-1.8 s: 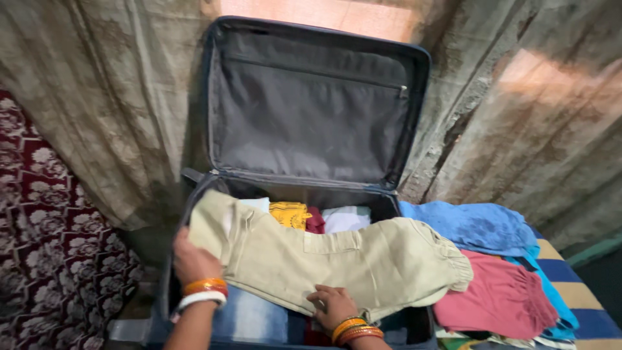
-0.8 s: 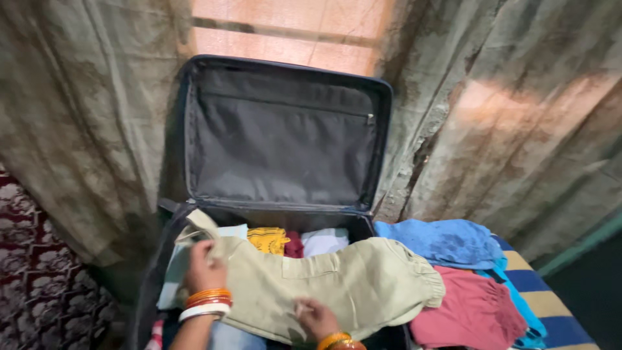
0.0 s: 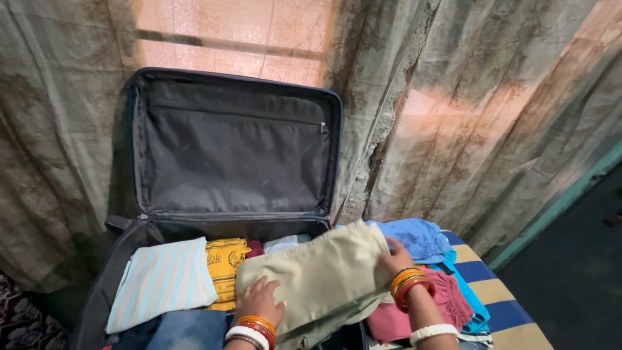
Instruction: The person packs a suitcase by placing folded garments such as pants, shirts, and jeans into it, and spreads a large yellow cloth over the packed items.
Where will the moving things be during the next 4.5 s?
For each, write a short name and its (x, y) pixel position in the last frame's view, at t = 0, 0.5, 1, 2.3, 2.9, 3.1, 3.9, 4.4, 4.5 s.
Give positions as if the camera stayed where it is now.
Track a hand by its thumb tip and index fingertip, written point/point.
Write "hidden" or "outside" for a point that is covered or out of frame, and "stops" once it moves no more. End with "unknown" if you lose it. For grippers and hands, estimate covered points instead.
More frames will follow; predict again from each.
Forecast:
khaki cargo pants: (313, 280) (313, 287) (311, 289) (437, 318) (424, 283) (424, 282) (427, 285) (437, 289) (437, 289)
left hand: (283, 305)/(278, 283) (266, 313)/(253, 288) (251, 313)/(233, 305) (360, 295)/(363, 298) (388, 312)/(386, 279) (390, 298)/(395, 278) (417, 297)/(392, 270) (412, 295)/(389, 271) (412, 293)/(388, 269)
right hand: (381, 255)/(382, 240) (333, 309)/(334, 280) (346, 302)/(358, 291) (503, 314)/(496, 316) (469, 293)/(489, 299) (472, 292)/(492, 307) (428, 276)/(439, 259) (413, 286)/(422, 267) (412, 285)/(422, 265)

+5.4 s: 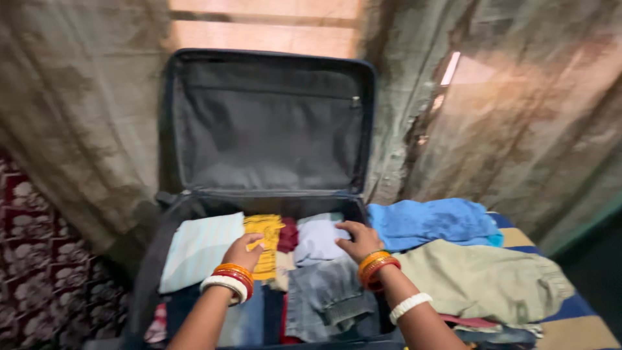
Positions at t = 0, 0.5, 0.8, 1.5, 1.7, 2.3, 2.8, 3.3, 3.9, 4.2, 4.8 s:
pastel striped pants: (201, 250) (201, 250) (201, 250) (212, 248) (243, 237) (269, 267) (271, 264) (269, 265) (289, 264) (292, 260) (272, 263)
left hand: (263, 245)/(262, 237) (213, 261)/(204, 248) (224, 271)/(217, 248) (220, 270)/(223, 253) (213, 251)/(217, 244) (230, 272)/(239, 279) (242, 278)/(246, 275) (249, 283)/(244, 277) (220, 273)/(210, 261) (236, 281)/(219, 258) (206, 271)/(212, 272)
right hand: (336, 242)/(338, 227) (229, 273)/(225, 257) (228, 264)/(239, 234) (233, 255)/(242, 252) (262, 233)/(267, 230) (302, 284)/(290, 276) (275, 284)/(274, 253) (294, 269)/(297, 256) (325, 273)/(342, 262) (274, 278)/(276, 271) (309, 269)/(335, 267)

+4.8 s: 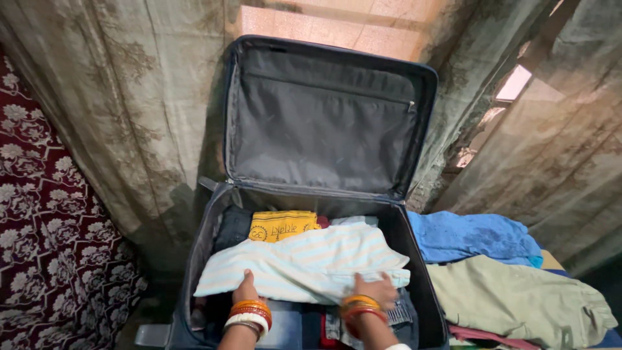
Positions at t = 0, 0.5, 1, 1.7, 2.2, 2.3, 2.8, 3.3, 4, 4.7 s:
pastel striped pants: (309, 265) (316, 255) (363, 261) (367, 266) (358, 276) (360, 278) (358, 275) (356, 275) (363, 272) (332, 276)
left hand: (247, 268)/(251, 270) (270, 248)/(279, 237) (280, 276)/(269, 277) (311, 282)/(329, 248) (285, 340)/(296, 335) (292, 334)/(296, 331) (366, 325)/(364, 302) (390, 334)/(389, 306) (354, 267)/(356, 264) (298, 272)/(265, 288)
right hand: (352, 276)/(377, 276) (385, 258)/(384, 263) (440, 279)/(471, 286) (359, 320)/(352, 302) (379, 325)/(379, 323) (397, 307)/(397, 301) (443, 292)/(433, 287) (447, 289)/(454, 297) (353, 268)/(350, 257) (421, 291)/(443, 290)

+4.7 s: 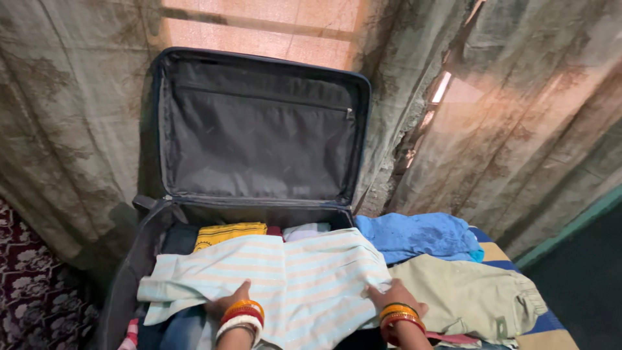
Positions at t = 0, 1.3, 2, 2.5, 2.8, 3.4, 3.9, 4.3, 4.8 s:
pastel striped pants: (282, 284) (334, 280) (332, 279) (374, 279) (379, 283) (367, 278) (366, 279) stops
left hand: (247, 283)/(214, 303) (185, 268)/(156, 267) (179, 274)/(154, 276) (297, 320)/(299, 294) (271, 287)/(249, 278) (222, 282)/(223, 284) (246, 268)/(235, 269) (208, 269)/(203, 271) (240, 317)/(240, 293)
right hand: (367, 289)/(389, 286) outside/(324, 326) (344, 349)/(329, 319) outside/(330, 321) (342, 348)/(331, 323) (337, 328)/(329, 323) (334, 334)/(329, 323) (324, 341)/(321, 321) outside/(271, 332)

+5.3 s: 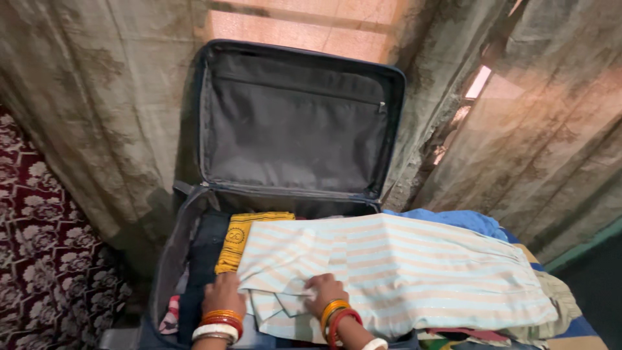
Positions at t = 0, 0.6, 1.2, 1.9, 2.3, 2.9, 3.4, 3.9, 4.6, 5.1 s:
pastel striped pants: (387, 275) (389, 274) (393, 270) (376, 271) (379, 269) (393, 276) (417, 274) (424, 274) (447, 279) (420, 268)
left hand: (242, 291)/(238, 278) (259, 308)/(274, 274) (281, 308)/(280, 280) (260, 306)/(248, 287) (252, 275)/(239, 261) (253, 264)/(247, 257) (331, 286)/(311, 272) (326, 272)/(323, 265) (398, 272)/(380, 255) (370, 260)/(369, 274)
right hand: (304, 302)/(308, 288) (343, 256)/(338, 255) (312, 266)/(321, 270) (279, 273)/(292, 256) (286, 288)/(291, 266) (317, 291)/(316, 277) (368, 286)/(373, 277) (379, 290)/(381, 274) (492, 307)/(516, 317) (445, 273)/(445, 257)

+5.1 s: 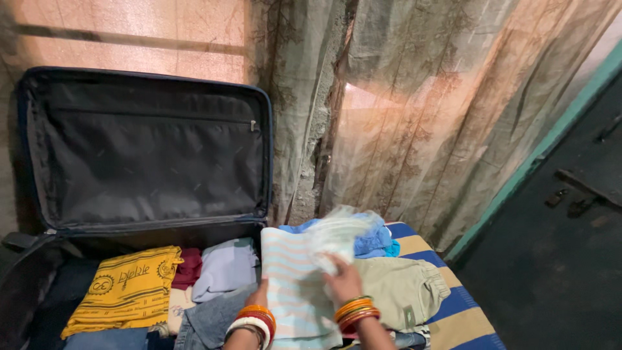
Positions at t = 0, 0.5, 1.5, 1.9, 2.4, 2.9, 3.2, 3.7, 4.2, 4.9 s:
pastel striped pants: (308, 277) (298, 277) (319, 269) stops
left hand: (266, 278)/(271, 292) (273, 265)/(284, 268) (304, 281)/(285, 262) (304, 298)/(299, 290) (298, 314)/(287, 309) (302, 295)/(286, 256) (300, 292)/(286, 255) (298, 289)/(286, 255) (236, 300)/(235, 282) (144, 331)/(146, 324)
right hand: (327, 277)/(327, 261) (304, 310)/(309, 280) (338, 296)/(338, 294) (348, 299)/(367, 293) (319, 310)/(323, 304) (318, 264)/(318, 259) (304, 257)/(315, 235) (302, 279)/(319, 252) (310, 323)/(324, 293) (234, 340)/(218, 315)

